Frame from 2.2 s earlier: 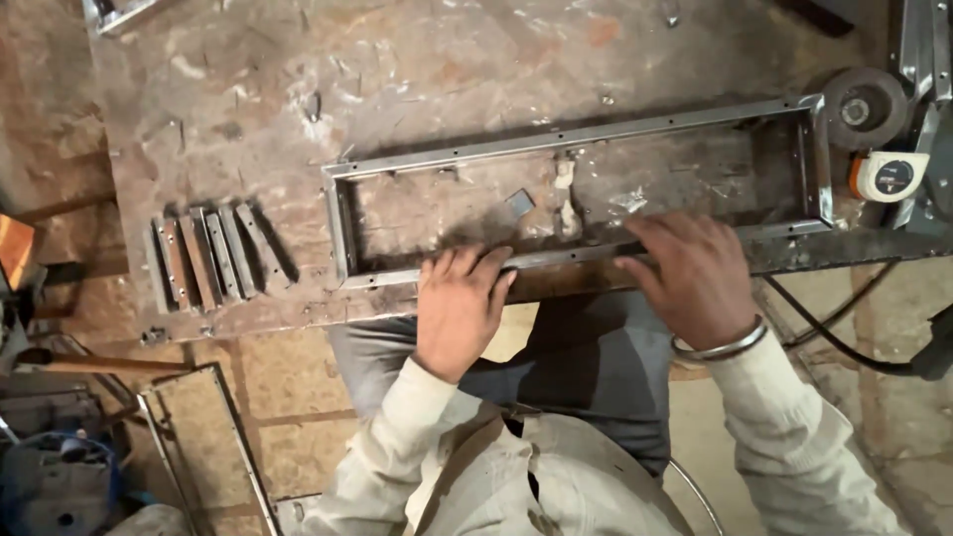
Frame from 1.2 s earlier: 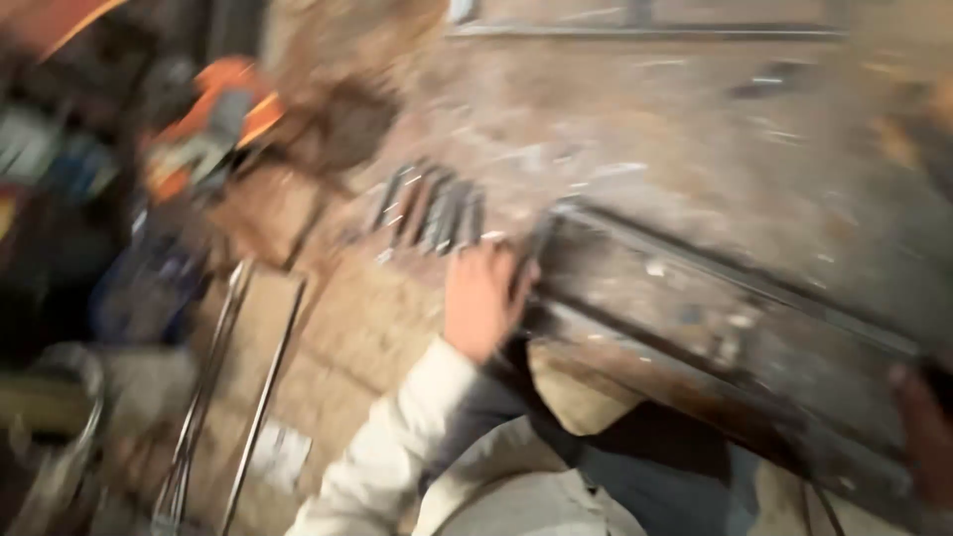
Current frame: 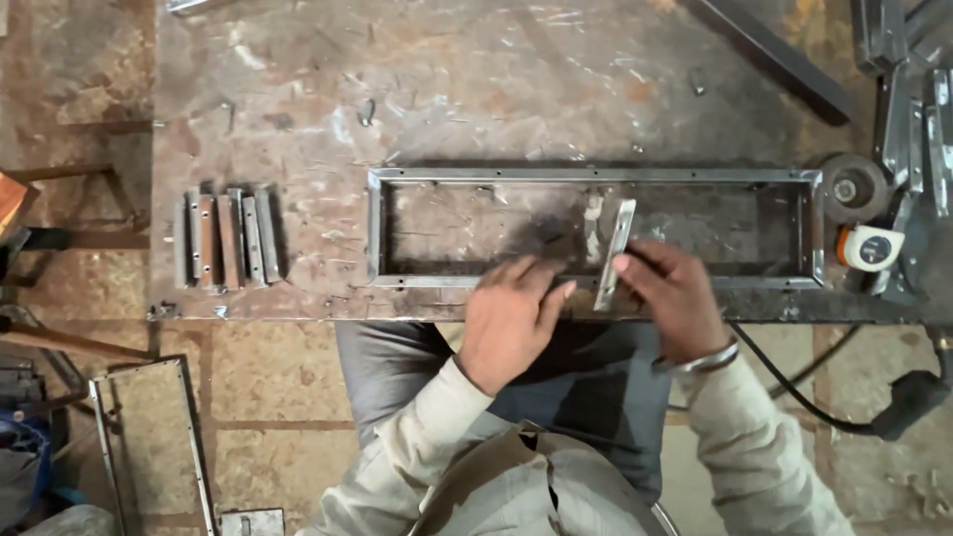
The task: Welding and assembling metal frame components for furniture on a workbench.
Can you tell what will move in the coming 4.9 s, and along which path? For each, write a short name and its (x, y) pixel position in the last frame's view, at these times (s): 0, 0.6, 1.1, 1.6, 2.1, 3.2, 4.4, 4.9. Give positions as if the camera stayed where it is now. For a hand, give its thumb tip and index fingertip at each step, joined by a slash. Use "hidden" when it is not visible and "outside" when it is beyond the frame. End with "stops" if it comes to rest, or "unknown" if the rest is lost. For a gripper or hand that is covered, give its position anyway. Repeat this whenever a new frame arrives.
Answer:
short steel angle crosspiece: (615, 255) (625, 223) (602, 216) (598, 225) (595, 224) (611, 219) (576, 238) (571, 236)
left hand: (571, 287)/(562, 267) (574, 287)/(561, 278) (573, 285)/(559, 277) (571, 285)/(557, 278) (575, 291)/(561, 272) (595, 279)/(576, 272) (586, 284)/(563, 277) (584, 285)/(556, 276)
right hand: (621, 263)/(615, 252) (621, 225)/(640, 217) (583, 226)/(612, 212) (590, 229)/(610, 211) (588, 228)/(610, 205) (602, 235)/(620, 237) (583, 228)/(593, 240) (585, 216)/(607, 213)

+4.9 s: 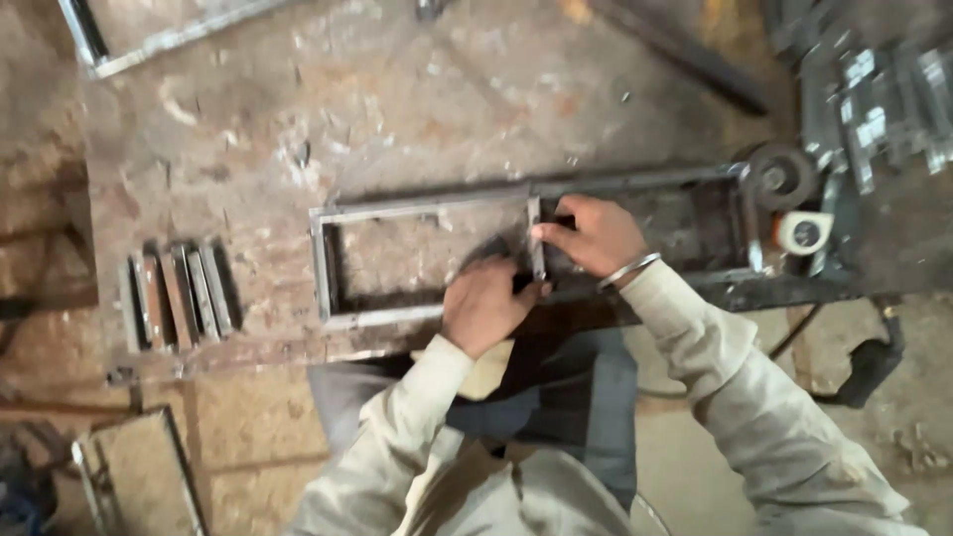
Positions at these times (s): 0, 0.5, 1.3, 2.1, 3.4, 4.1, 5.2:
steel-handled hammer: (663, 39) (661, 34) (602, 285) (586, 292) (608, 314) (593, 325) (615, 344)
left hand: (548, 290)/(521, 283) (554, 274)/(515, 288) (543, 264)/(518, 277) (543, 262)/(516, 281) (545, 273)/(514, 281) (545, 273)/(514, 279) (543, 222)/(509, 249)
right hand: (543, 219)/(567, 213) (705, 62)/(726, 55) (660, 350)/(644, 364) (637, 355)/(638, 371) (627, 381)/(607, 385) (620, 397)/(618, 401) (644, 428)/(648, 426)

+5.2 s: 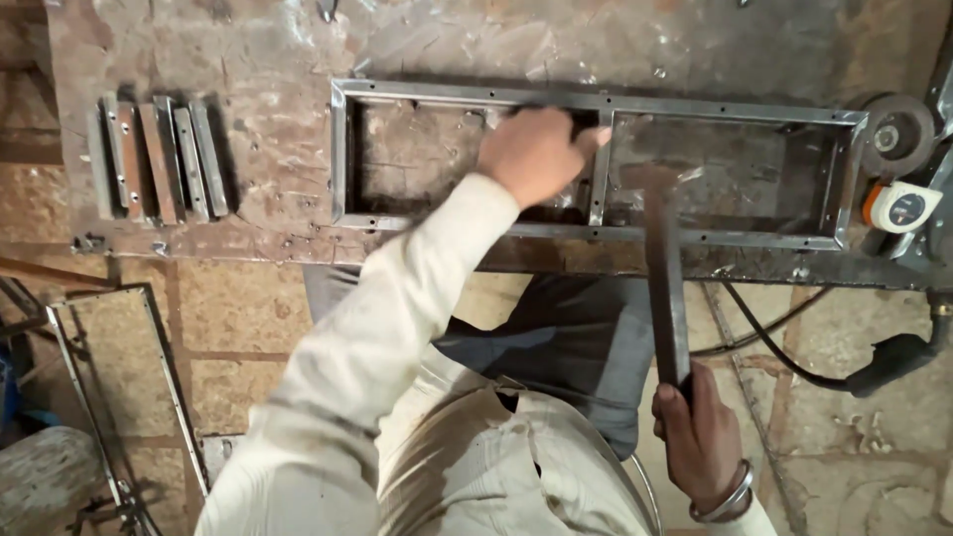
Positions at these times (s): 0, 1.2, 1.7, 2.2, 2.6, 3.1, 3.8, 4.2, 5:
short steel angle crosspiece: (602, 167) (588, 163) (621, 177) stops
steel-handled hammer: (666, 290) (651, 227) (777, 165) outside hidden hidden outside stops
left hand: (606, 140)/(556, 167) (599, 180)/(558, 197) (601, 230)/(574, 209) (544, 231)/(545, 200) (520, 248)/(504, 226) (524, 258)/(515, 237) (516, 258)/(508, 230) (542, 264)/(540, 238) (521, 196)/(515, 159)
right hand: (667, 381)/(668, 379) (660, 317)/(674, 302) (765, 285)/(803, 259) outside (700, 252)/(705, 240) (709, 252)/(711, 234) (652, 276)/(715, 227) (658, 267)/(676, 238) (648, 271)/(662, 241)

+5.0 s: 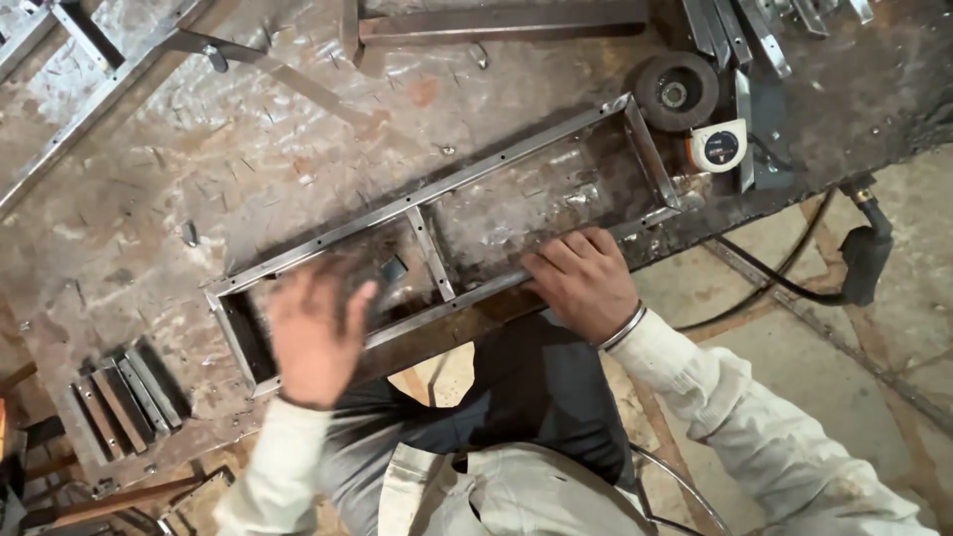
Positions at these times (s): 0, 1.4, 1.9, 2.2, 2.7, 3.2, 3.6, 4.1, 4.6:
left hand: (373, 286)/(352, 261) (260, 283)/(236, 262) (241, 266)/(229, 247) (255, 333)/(259, 335) (238, 391)/(241, 380) (517, 259)/(506, 212) (630, 190)/(654, 112) (640, 206)/(643, 140) (651, 194)/(655, 126)

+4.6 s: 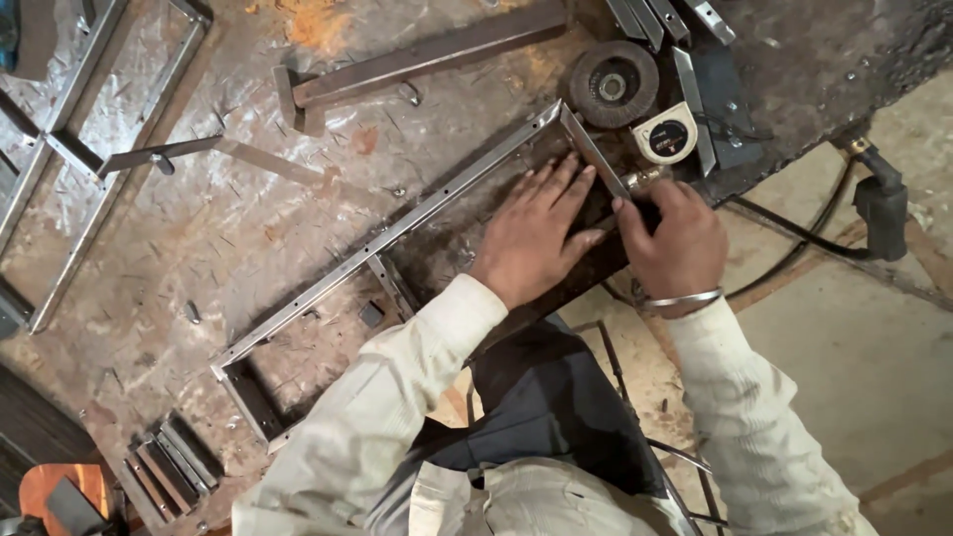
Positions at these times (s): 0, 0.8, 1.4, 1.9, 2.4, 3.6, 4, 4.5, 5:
left hand: (598, 234)/(587, 163) (504, 162)/(486, 154) (502, 165)/(487, 167) (552, 135)/(550, 132) (589, 144)/(588, 138) (520, 136)/(516, 116) (523, 141)/(530, 102) (531, 179)/(575, 126) (532, 184)/(552, 155)

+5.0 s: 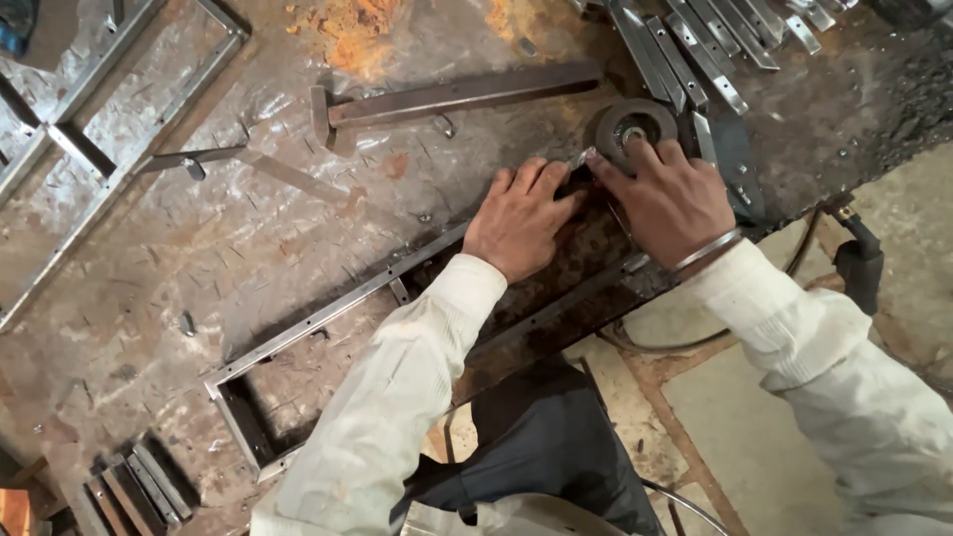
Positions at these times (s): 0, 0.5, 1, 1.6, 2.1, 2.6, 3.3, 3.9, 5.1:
black welding torch: (859, 261) (859, 261) (859, 261) (876, 337) (788, 291) (674, 259) (688, 232) (700, 227) (787, 315)
left hand: (549, 227)/(570, 203) (547, 228)/(572, 199) (580, 230)/(597, 180) (583, 237)/(602, 185) (591, 241)/(608, 187) (593, 239)/(610, 184) (595, 241)/(608, 183) (592, 237)/(608, 187) (583, 239)/(597, 179)
right hand: (629, 190)/(591, 154) (640, 181)/(595, 148) (855, 230)/(910, 204) (844, 362)/(850, 355) (842, 314)/(829, 315) (736, 259)/(758, 299) (745, 237)/(774, 269) (812, 283)/(751, 231) (814, 324)/(814, 353)

